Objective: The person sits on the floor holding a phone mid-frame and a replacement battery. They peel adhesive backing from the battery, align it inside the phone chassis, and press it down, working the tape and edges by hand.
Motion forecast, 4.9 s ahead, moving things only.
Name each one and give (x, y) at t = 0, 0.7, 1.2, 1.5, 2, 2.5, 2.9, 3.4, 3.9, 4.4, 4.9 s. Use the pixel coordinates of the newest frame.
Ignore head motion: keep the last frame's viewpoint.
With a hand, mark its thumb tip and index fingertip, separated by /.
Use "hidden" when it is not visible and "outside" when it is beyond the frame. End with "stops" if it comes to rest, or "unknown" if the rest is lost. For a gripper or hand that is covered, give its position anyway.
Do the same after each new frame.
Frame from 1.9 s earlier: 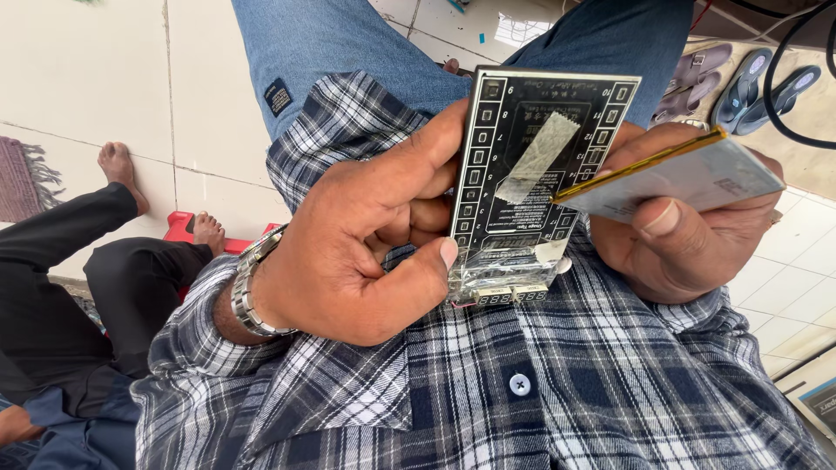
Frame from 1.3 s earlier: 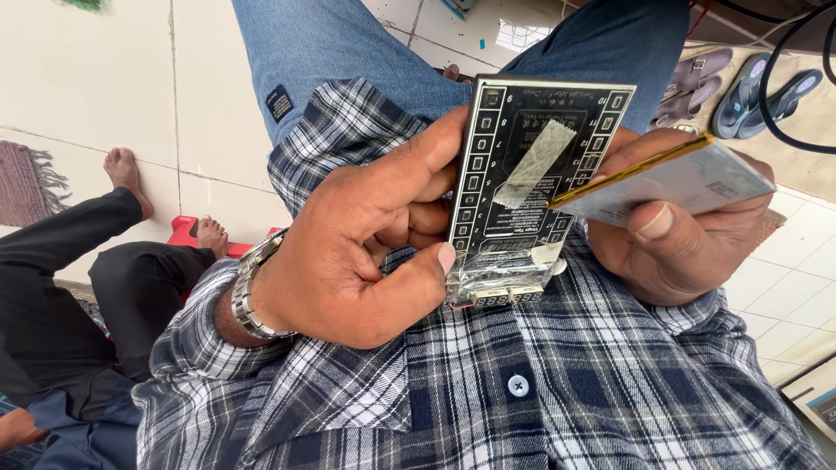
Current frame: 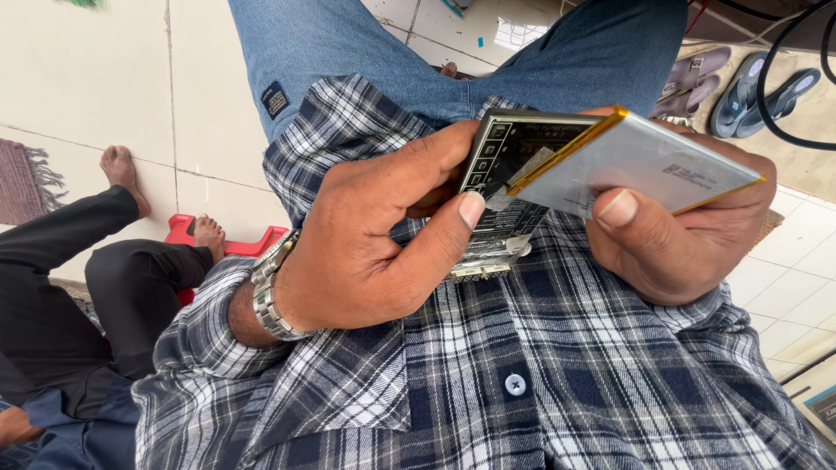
black battery tester circuit board: (503, 215) (504, 216) (518, 202) (515, 196) (512, 193) (503, 187) (504, 185) (503, 183) (514, 162) (540, 134) (532, 134)
silver phone battery with yellow edges: (631, 166) (634, 164) (622, 175) (617, 120) (600, 101) (579, 94) (585, 88) (588, 84) (607, 47) (630, 10) (619, 14)
left hand: (471, 206)/(491, 120) (471, 195)/(498, 130) (465, 175)/(487, 133) (468, 171)/(484, 142) (466, 167)/(478, 147) (453, 154)/(469, 146) (455, 154)/(473, 145) (454, 153)/(475, 134) (468, 122)/(491, 110) (504, 85)/(526, 61) (497, 85)/(518, 62)
right hand: (622, 203)/(611, 149) (618, 203)/(613, 140) (616, 199)/(643, 151) (617, 141)/(665, 97) (612, 112)/(652, 46) (566, 171)/(638, 58) (623, 148)/(648, 24) (570, 151)/(578, 112) (616, 119)/(592, 68) (601, 66)/(599, 33) (560, 68)/(563, 33)

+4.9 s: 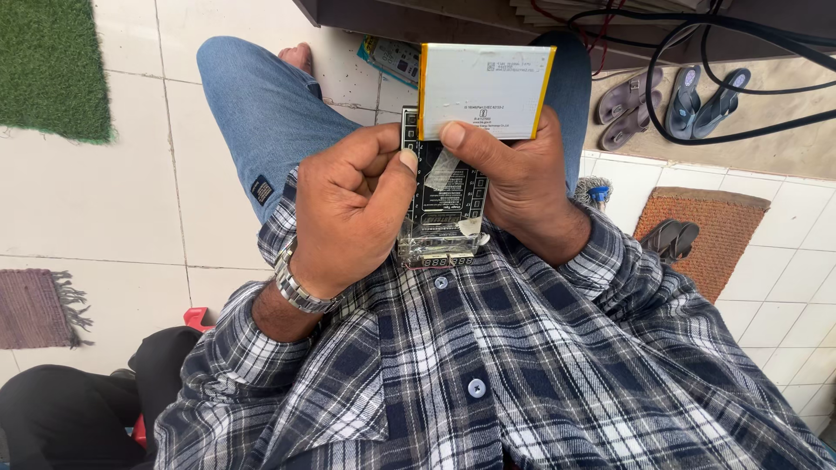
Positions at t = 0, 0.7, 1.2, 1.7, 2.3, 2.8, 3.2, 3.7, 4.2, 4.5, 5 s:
black battery tester circuit board: (447, 185) (450, 196) (450, 212) (449, 198) (449, 187) (467, 184) (466, 188) (462, 190) stops
silver phone battery with yellow edges: (485, 91) (499, 113) (506, 134) (492, 119) (490, 100) (509, 97) (504, 103) (504, 106) (500, 111) stops
left hand: (408, 156)/(422, 136) (412, 182)/(428, 155) (410, 201)/(428, 172) (413, 172)/(423, 168) (415, 157)/(429, 149) (431, 154)/(426, 101) (432, 160)/(439, 111) (429, 162)/(428, 111) (427, 162)/(421, 139) (425, 161)/(408, 118) (424, 160)/(406, 121)
right hand: (453, 135)/(451, 110) (463, 155)/(460, 132) (465, 172)/(453, 146) (464, 157)/(461, 134) (462, 146)/(458, 118) (466, 138)/(466, 106) (467, 146)/(460, 114) (458, 147)/(455, 119) (458, 152)/(451, 130) stops

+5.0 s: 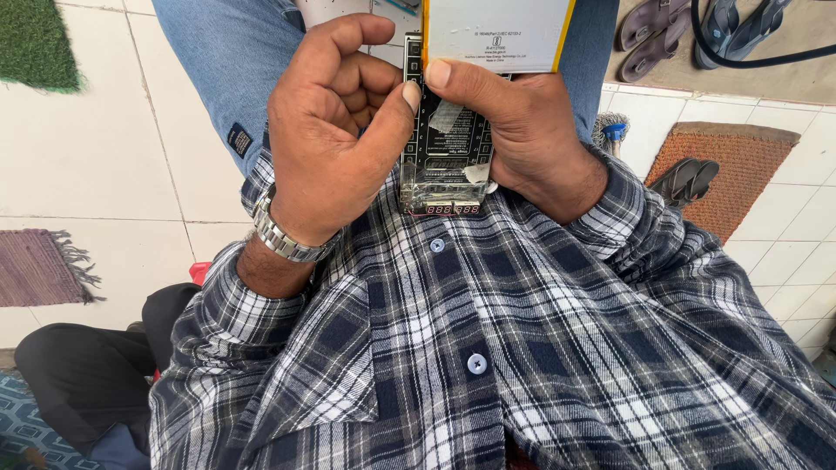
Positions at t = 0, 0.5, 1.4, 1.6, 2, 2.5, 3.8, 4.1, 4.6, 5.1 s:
black battery tester circuit board: (448, 125) (449, 126) (448, 110) (448, 109) (460, 103) (482, 104) (485, 103) (485, 101) (489, 98) (475, 106)
silver phone battery with yellow edges: (498, 22) (497, 23) (497, 21) (495, 18) outside outside outside outside outside outside
short strip of masking tape: hidden hidden hidden hidden hidden hidden hidden hidden (417, 99) (448, 84)
left hand: (407, 89)/(381, 36) (408, 90)/(383, 37) (404, 64)/(379, 2) (403, 66)/(381, 4) (334, 37)/(350, 15) outside outside outside (385, 115)/(362, 94) (440, 93)/(406, 91)
right hand: (447, 77)/(436, 48) (445, 73)/(438, 44) (449, 49)/(442, 30) (447, 45)/(439, 26) (461, 38)/outside (499, 29)/outside (500, 24)/outside (497, 28)/outside (496, 28)/outside (486, 47)/(484, 14)

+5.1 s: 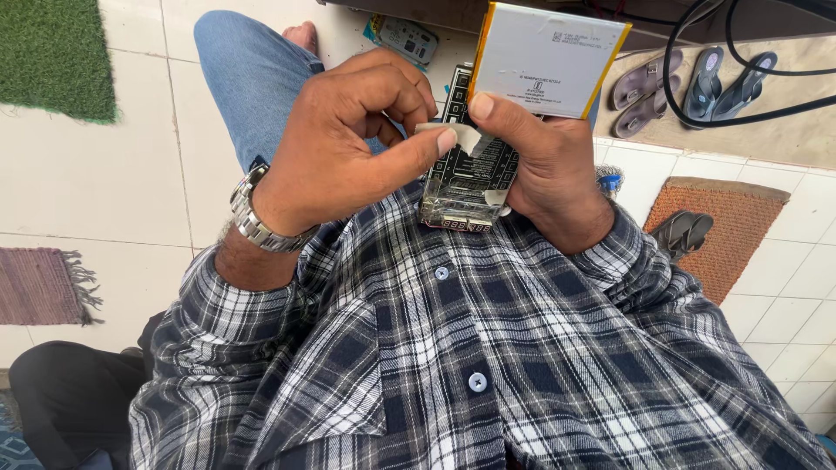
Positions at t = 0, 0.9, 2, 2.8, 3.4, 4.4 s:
black battery tester circuit board: (475, 153) (472, 154) (469, 159) (473, 161) (471, 166) (463, 140)
silver phone battery with yellow edges: (547, 61) (542, 66) (533, 76) (537, 78) (526, 83) (513, 71)
short strip of masking tape: (452, 134) (443, 127) (434, 125) (456, 128) (449, 131) (447, 114)
left hand: (445, 141)/(416, 138) (448, 131)/(405, 135) (444, 128)/(412, 136) (447, 131)/(429, 121) (441, 132)/(438, 138) (432, 119)/(430, 125)
right hand: (485, 105)/(484, 78) (480, 111)/(481, 85) (466, 137)/(472, 106) (471, 138)/(476, 105) (463, 141)/(471, 110) (469, 128)/(480, 92)

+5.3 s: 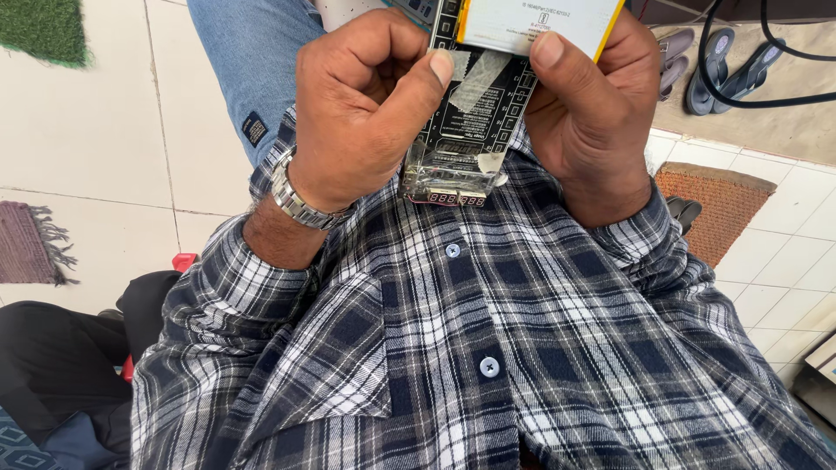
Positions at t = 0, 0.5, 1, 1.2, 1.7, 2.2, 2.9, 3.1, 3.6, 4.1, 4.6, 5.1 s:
black battery tester circuit board: (475, 102) (471, 100) (467, 100) (469, 98) (466, 104) (467, 105) (459, 108) (459, 108) (456, 106) (457, 106) (460, 102) (460, 100)
silver phone battery with yellow edges: (541, 18) (537, 21) (535, 26) (537, 26) (536, 11) outside (527, 16) (525, 20) (518, 25) (514, 27) stops
short strip of masking tape: (457, 64) (455, 60) (453, 62) (450, 62) (455, 66) (444, 65) (437, 70) (437, 70) (432, 70) (441, 75) stops
left hand: (442, 60)/(431, 88) (441, 59)/(429, 84) (434, 57)/(433, 83) (427, 57)/(435, 75) (446, 65)/(429, 96) (423, 61)/(425, 73) (420, 75)/(425, 74) (421, 73)/(426, 72) (416, 72)/(417, 78) (428, 79)/(415, 99) (431, 78)/(407, 108) (429, 72)/(407, 100)
right hand: (554, 47)/(542, 36) (549, 42)/(522, 37) (551, 48)/(525, 39) (549, 48)/(527, 39) (536, 58)/(519, 52) (536, 54)/(517, 42) (531, 58)/(509, 52) (532, 58)/(510, 49) (527, 57)/(505, 52) (526, 59)/(504, 54) (540, 50)/(504, 47) (524, 49)/(505, 51)

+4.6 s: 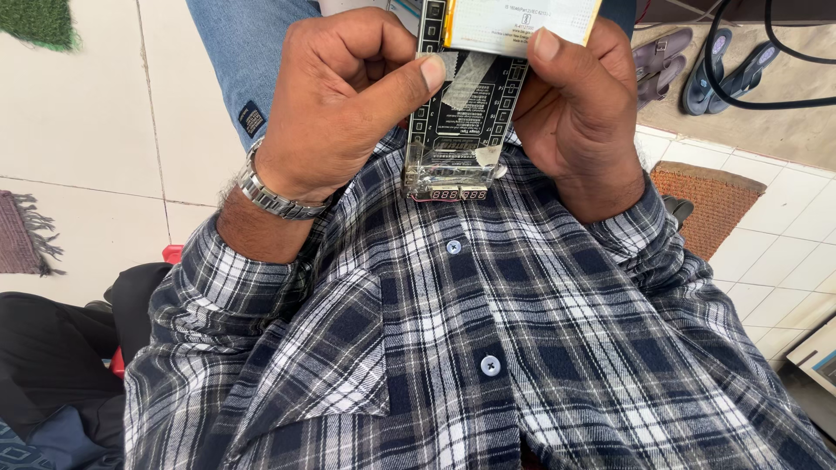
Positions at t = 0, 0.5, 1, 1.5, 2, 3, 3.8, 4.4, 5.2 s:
black battery tester circuit board: (465, 94) (465, 91) (463, 86) (455, 83) (453, 80) (447, 58) (442, 61) (442, 59) (437, 75)
silver phone battery with yellow edges: (521, 17) (520, 16) (515, 13) (501, 12) (498, 8) hidden hidden hidden outside
short strip of masking tape: (448, 64) (448, 59) (446, 52) (435, 47) (432, 42) hidden hidden hidden hidden
left hand: (436, 69)/(410, 99) (433, 62)/(410, 91) (429, 55)/(415, 84) (418, 49)/(401, 82) (415, 46)/(402, 76) (402, 17)/(407, 29) (397, 25)/(396, 46) (395, 25)/(401, 40) (397, 36)/(389, 48)
right hand: (549, 41)/(511, 37) (533, 40)/(512, 42) (542, 26)/(514, 26) (552, 22)/(512, 23) (533, 46)/(501, 42) (678, 270)/(429, 190) (675, 271)/(427, 192) (672, 282)/(427, 193) (582, 77)/(537, 85)

